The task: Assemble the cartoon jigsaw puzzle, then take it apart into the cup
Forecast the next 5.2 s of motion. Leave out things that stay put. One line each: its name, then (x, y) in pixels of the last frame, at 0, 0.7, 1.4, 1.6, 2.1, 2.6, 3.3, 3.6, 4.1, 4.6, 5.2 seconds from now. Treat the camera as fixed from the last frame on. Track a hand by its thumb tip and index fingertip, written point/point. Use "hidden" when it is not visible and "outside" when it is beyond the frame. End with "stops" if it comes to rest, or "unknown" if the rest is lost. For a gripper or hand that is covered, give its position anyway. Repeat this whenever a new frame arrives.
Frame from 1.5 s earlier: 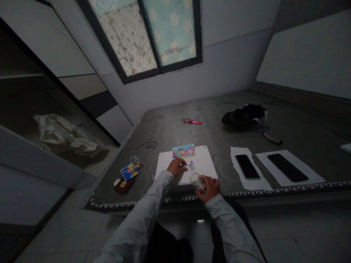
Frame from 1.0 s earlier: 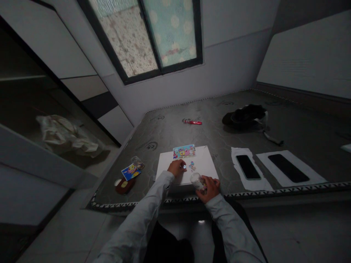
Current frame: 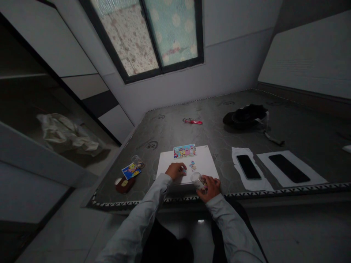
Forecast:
left hand: (185, 176)/(186, 170) (198, 180)/(195, 176) (195, 171)/(195, 161) (193, 169)/(193, 162) (189, 168)/(191, 163) (186, 169)/(188, 165) (187, 170)/(188, 167) (185, 171)/(187, 167) (188, 170)/(187, 164) (189, 170)/(188, 165) (187, 173)/(187, 167)

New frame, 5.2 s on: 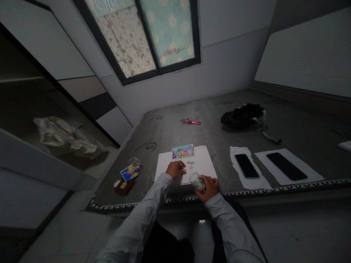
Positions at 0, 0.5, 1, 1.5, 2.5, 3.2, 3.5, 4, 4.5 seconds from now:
clear plastic cup: (197, 182) (197, 181) (197, 181) (197, 182) (197, 181) (198, 185) (199, 187) (206, 184) (199, 187)
small loose jigsaw pieces: (191, 164) (191, 164) (191, 164) (191, 163) (190, 169) (195, 178) hidden hidden hidden
left hand: (185, 173)/(185, 168) (185, 172)/(186, 170) (187, 164)/(188, 162) (191, 163)/(192, 162) (190, 170)/(189, 168) (194, 180)/(196, 179) (195, 180)/(200, 180) (154, 172)/(154, 172) (156, 183)/(154, 179)

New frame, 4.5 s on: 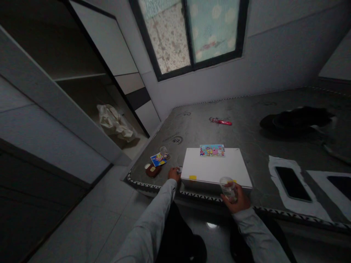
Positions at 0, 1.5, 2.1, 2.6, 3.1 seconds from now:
clear plastic cup: (229, 189) (216, 206) (192, 208) (168, 165) (175, 157)
left hand: (181, 174)/(179, 170) (183, 187)/(184, 180) (186, 215)/(186, 197) (170, 162)/(166, 157) (178, 153)/(172, 149)
right hand: (223, 194)/(230, 184) (215, 216)/(216, 199) (197, 217)/(199, 196) (204, 213)/(199, 206) (208, 210)/(204, 209)

